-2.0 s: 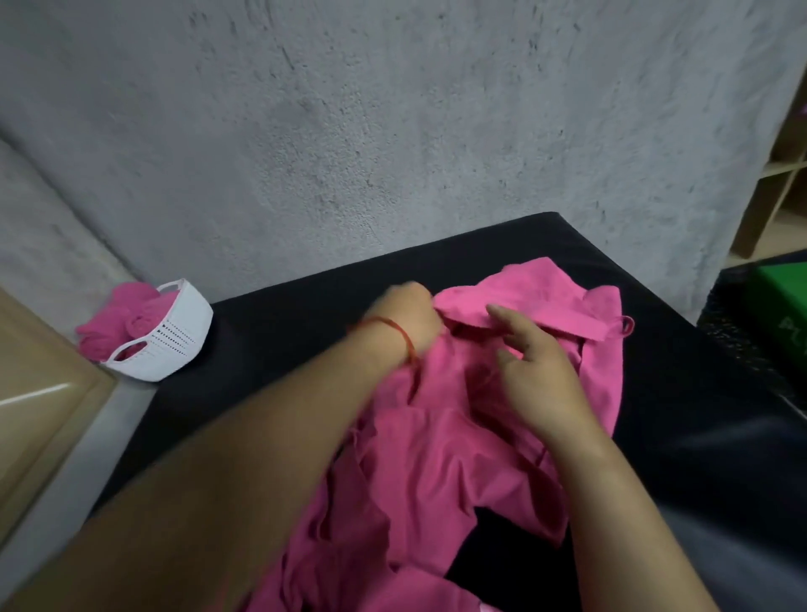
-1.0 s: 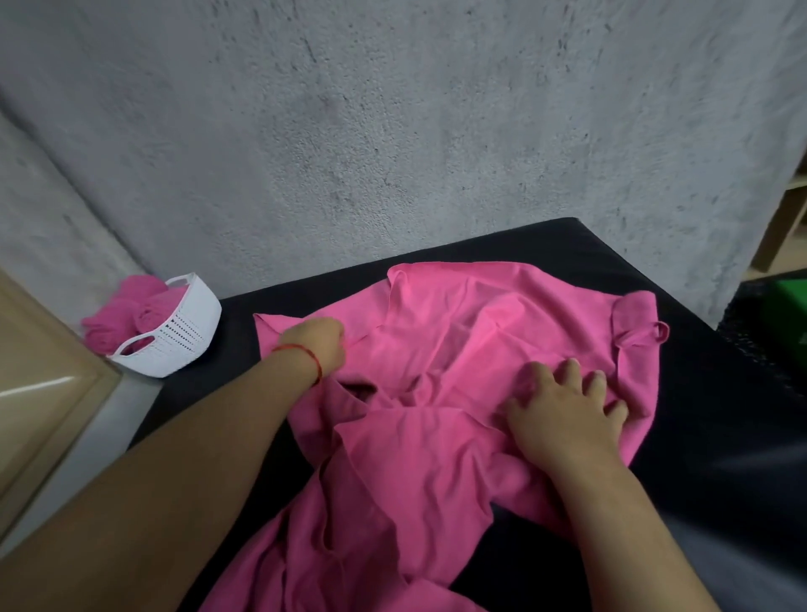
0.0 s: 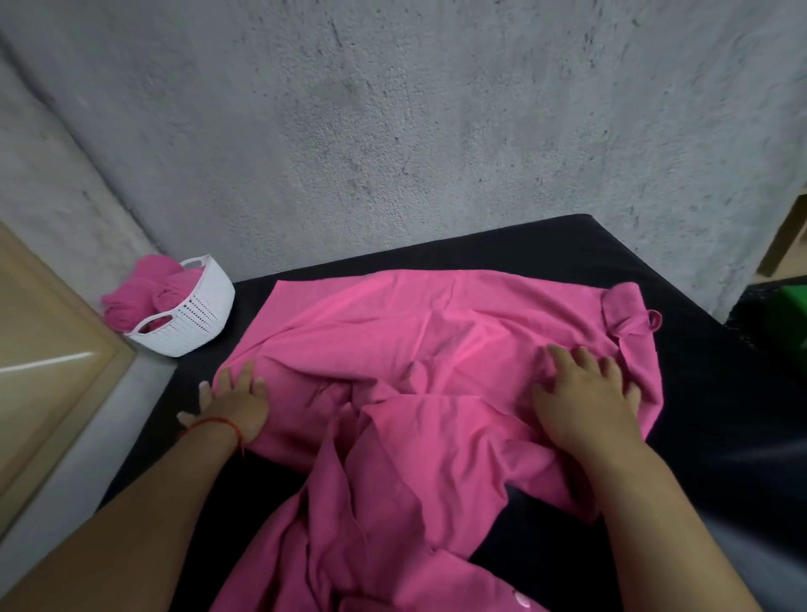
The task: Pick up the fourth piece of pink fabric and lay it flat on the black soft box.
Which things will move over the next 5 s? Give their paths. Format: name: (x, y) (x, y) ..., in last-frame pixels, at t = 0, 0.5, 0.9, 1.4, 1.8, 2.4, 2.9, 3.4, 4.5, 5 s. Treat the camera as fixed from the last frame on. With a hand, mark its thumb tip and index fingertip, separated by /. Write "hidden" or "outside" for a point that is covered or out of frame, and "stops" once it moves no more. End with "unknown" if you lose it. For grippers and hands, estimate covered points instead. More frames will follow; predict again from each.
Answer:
large pink fabric sheet: (422, 410) (405, 417) (389, 422) (395, 419) (426, 404) (416, 400) (413, 395) (412, 376) (394, 470) (369, 575)
left hand: (259, 380)/(250, 361) (180, 407)/(175, 405) (260, 372)/(260, 367) (310, 366)/(303, 358) (368, 347)/(355, 324) (318, 349)/(300, 344) (238, 366)/(233, 352) (252, 337)/(245, 324) (276, 518)/(300, 514) outside
right hand: (540, 383)/(552, 345) (577, 371)/(576, 352) (569, 352)/(568, 335) (605, 296)/(615, 302) (637, 244)/(629, 235) (620, 328)/(673, 304) (647, 312)/(629, 289) (641, 257)/(619, 240) (575, 491)/(575, 466) outside

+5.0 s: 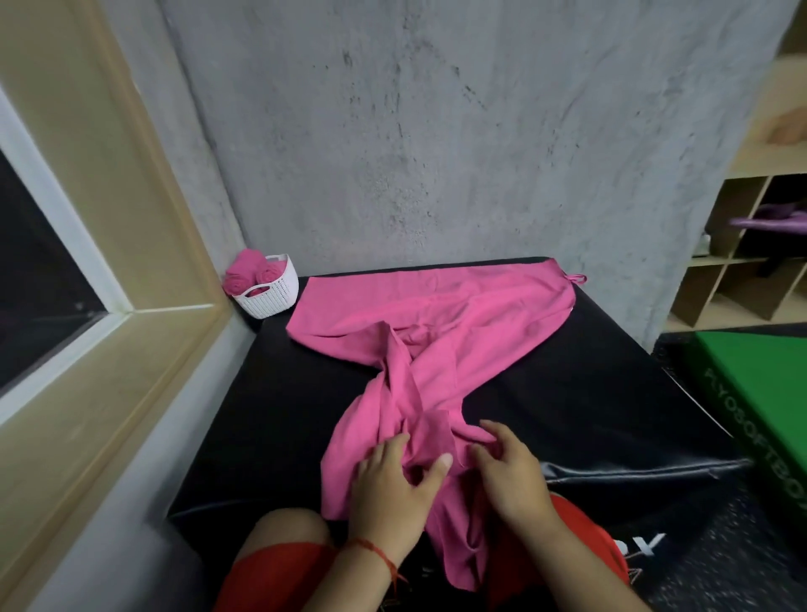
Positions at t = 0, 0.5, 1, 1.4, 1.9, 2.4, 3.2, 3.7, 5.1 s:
large pink fabric sheet: (422, 379) (424, 381) (428, 406) (425, 427) (427, 434) (431, 437) (451, 426) (460, 431) (439, 395)
left hand: (447, 459)/(413, 436) (363, 417)/(373, 422) (166, 487)/(180, 482) (270, 453)/(242, 445) (319, 483)/(305, 489) (312, 467)/(301, 485) (313, 442)/(309, 460) (239, 460)/(223, 455) (321, 357)/(304, 344)
right hand: (474, 446)/(472, 424) (500, 423)/(486, 420) (638, 423)/(632, 408) (558, 428)/(572, 403) (559, 465)/(549, 450) (552, 482)/(594, 500) (603, 396)/(599, 406) (697, 426)/(691, 412) (531, 345)/(551, 327)

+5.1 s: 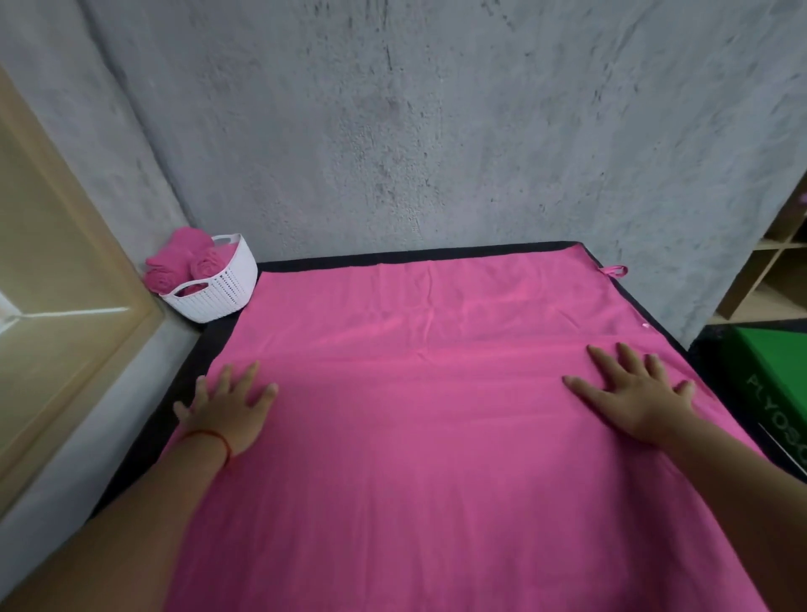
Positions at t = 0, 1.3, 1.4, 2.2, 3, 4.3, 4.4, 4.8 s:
large pink fabric sheet: (435, 435) (422, 370) (419, 369) (443, 449) (443, 449) (443, 449) (443, 449) (447, 443)
left hand: (273, 385)/(252, 363) (377, 293)/(361, 276) (362, 286)/(345, 270) (338, 270)/(331, 267) (368, 474)/(367, 435) outside outside outside
right hand: (568, 379)/(593, 347) (437, 291)/(450, 270) (449, 282)/(461, 263) (504, 260)/(518, 267) (536, 465)/(539, 409) (388, 608)/(426, 496) stops

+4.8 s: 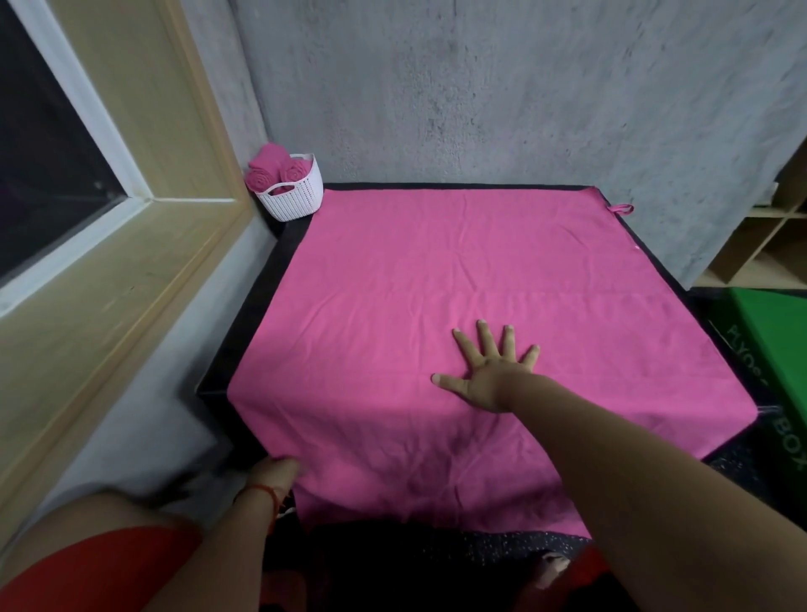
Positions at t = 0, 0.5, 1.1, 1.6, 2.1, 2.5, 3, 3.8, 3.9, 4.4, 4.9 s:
large pink fabric sheet: (467, 338) (467, 335) (466, 328) (471, 332) (465, 329) (466, 332) (482, 327) (470, 324) (469, 326) (475, 312) (474, 279)
left hand: (303, 476)/(302, 480) (355, 419)/(350, 426) (427, 353)/(404, 320) (418, 356)/(403, 318) (413, 360)/(407, 320) (416, 362)/(405, 321) (384, 340)/(375, 338) (377, 360)/(370, 341) (378, 364)/(357, 353) (360, 331)/(360, 343) (295, 195)/(306, 188)
right hand: (433, 376)/(458, 331) (435, 375)/(459, 331) (479, 350)/(475, 330) (584, 399)/(582, 380) (624, 476)/(627, 476) (595, 487)/(600, 500) (648, 334)/(658, 337) (608, 364)/(635, 349) (630, 367)/(660, 367) (654, 307)/(643, 322) (695, 163)/(679, 164)

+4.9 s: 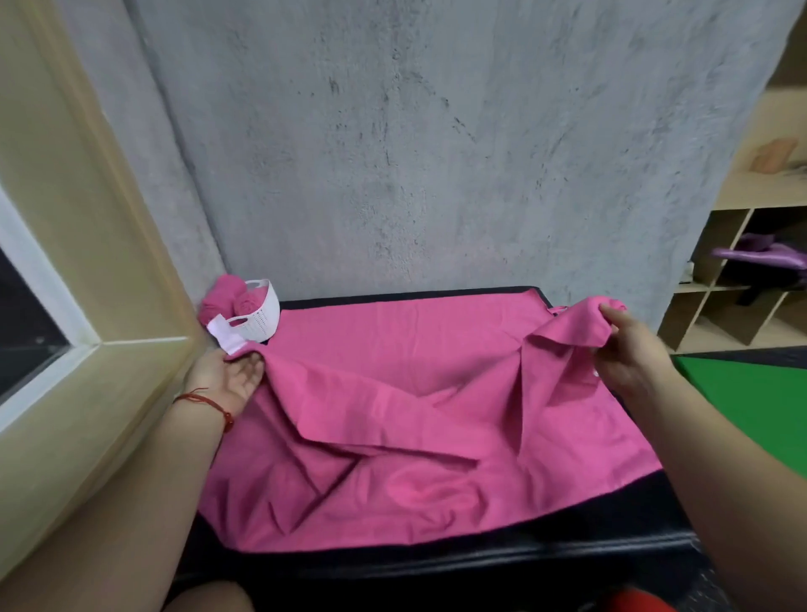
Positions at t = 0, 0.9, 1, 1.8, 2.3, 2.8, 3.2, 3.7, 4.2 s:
left hand: (235, 357)/(245, 349) (314, 395)/(306, 389) (303, 410)/(295, 400) (203, 514)/(200, 523) (197, 520)/(200, 527) (182, 520)/(187, 523) (177, 547)/(183, 544) (165, 577)/(174, 579) (384, 527)/(390, 503)
right hand: (599, 306)/(588, 305) (512, 351)/(515, 338) (515, 369)/(515, 353) (630, 472)/(653, 465) (624, 449)/(634, 462) (652, 458)/(656, 464) (668, 487)/(692, 513) (698, 507)/(712, 525) (519, 534)/(500, 507)

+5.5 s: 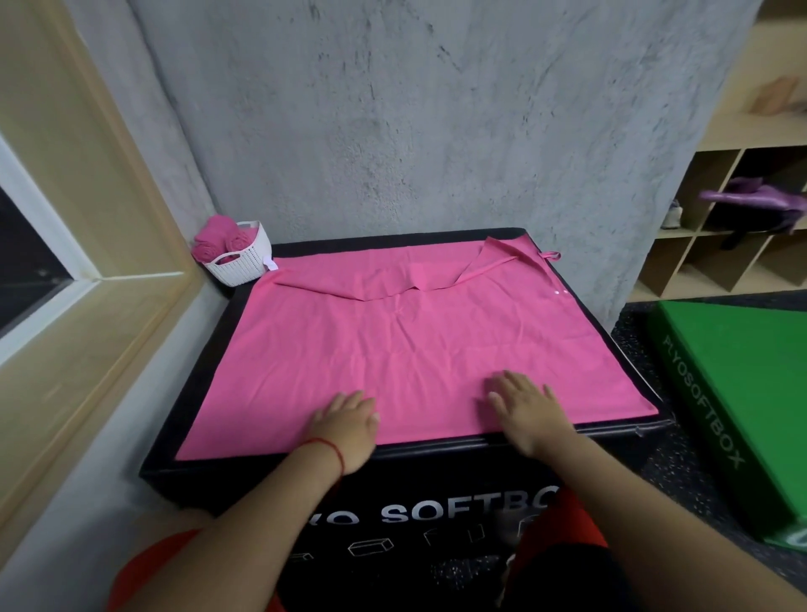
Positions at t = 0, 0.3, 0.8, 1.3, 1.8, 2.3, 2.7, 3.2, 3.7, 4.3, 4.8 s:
large pink fabric sheet: (406, 341) (406, 341) (406, 341) (406, 341) (406, 341) (444, 323) (463, 310) (482, 318) (480, 322) (430, 317) (402, 325)
left hand: (375, 412)/(374, 396) (390, 381)/(390, 357) (299, 324)/(281, 312) (296, 315)/(266, 312) (426, 295)/(422, 288) (491, 256)/(478, 250) (500, 217)/(501, 219) (517, 229)/(518, 232) (521, 232)/(514, 229) (431, 264)/(429, 263) (306, 260)/(311, 259)
right hand: (488, 391)/(491, 379) (420, 372)/(418, 352) (513, 307)/(533, 294) (514, 307)/(537, 293) (515, 305)/(537, 292) (555, 290)/(562, 291) (560, 278)/(565, 286) (573, 280)/(574, 289) (573, 288)/(574, 295) (519, 293)/(522, 286) (413, 288)/(416, 276)

